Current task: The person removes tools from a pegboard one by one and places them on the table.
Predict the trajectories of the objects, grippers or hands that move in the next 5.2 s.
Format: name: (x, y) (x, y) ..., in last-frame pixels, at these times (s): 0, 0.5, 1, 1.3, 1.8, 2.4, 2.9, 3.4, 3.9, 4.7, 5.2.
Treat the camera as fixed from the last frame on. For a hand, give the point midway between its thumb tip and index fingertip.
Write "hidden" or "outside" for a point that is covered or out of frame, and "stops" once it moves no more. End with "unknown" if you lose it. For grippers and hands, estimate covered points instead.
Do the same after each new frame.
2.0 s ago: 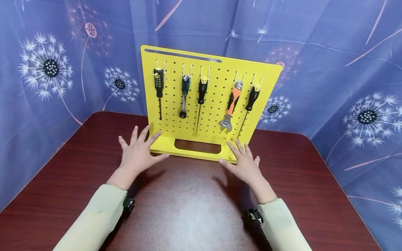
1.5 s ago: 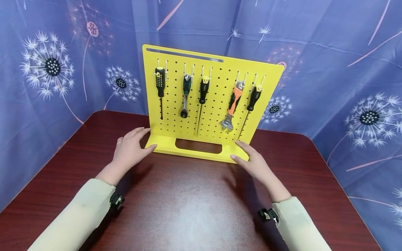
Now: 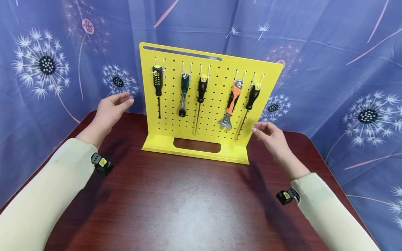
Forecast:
left hand: (134, 95) (139, 88) (139, 83) (140, 81) (143, 77) (146, 75) (149, 75) stops
right hand: (256, 127) (258, 121) (258, 119) (258, 118) (260, 112) (260, 107) (259, 104) (259, 102) (256, 100) (255, 97) (252, 97)

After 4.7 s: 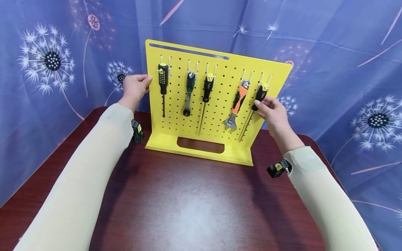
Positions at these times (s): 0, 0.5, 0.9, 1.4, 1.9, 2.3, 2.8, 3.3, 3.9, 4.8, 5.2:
black and yellow flathead screwdriver: (254, 109) (254, 109) (254, 109) (254, 110) (254, 111) (256, 111) (257, 114) (258, 115) (260, 117) (262, 118) (263, 119)
right hand: (261, 98) (259, 98) (259, 99) (259, 99) (260, 100) (262, 101) (263, 103) (264, 104) (264, 104) (268, 104) (268, 106)

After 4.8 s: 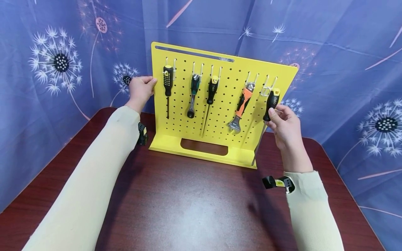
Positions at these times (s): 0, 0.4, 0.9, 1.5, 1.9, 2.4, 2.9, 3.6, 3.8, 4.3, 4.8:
black and yellow flathead screwdriver: (266, 120) (267, 121) (269, 128) (269, 138) (269, 144) (268, 149) (266, 152) (267, 157) (266, 158) stops
right hand: (272, 107) (273, 108) (276, 117) (275, 127) (276, 132) (273, 138) (270, 141) (270, 147) (270, 148) stops

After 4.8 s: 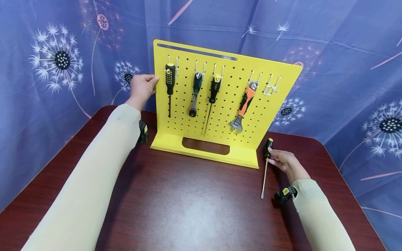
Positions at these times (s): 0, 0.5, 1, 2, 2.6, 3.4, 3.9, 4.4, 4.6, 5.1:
right hand: (270, 150) (270, 151) (269, 152) (270, 151) (270, 152) (277, 142) (273, 123) (255, 111) (253, 108) (251, 103)

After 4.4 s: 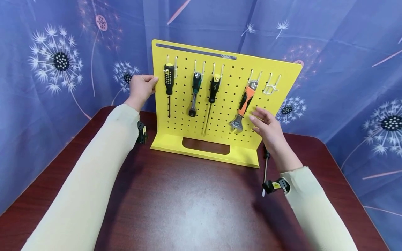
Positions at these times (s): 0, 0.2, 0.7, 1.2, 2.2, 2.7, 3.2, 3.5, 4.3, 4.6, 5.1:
orange-handled adjustable wrench: (245, 105) (245, 105) (245, 105) (243, 106) (245, 108) (246, 110) (246, 112) (247, 113) (248, 117) stops
right hand: (255, 110) (252, 107) (251, 102) (247, 103) (249, 105) (250, 105) (250, 107) (250, 108) (251, 112) stops

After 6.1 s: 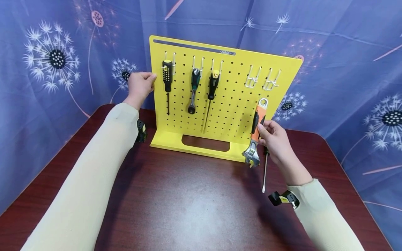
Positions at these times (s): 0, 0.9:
orange-handled adjustable wrench: (257, 131) (269, 144)
right hand: (260, 125) (271, 136)

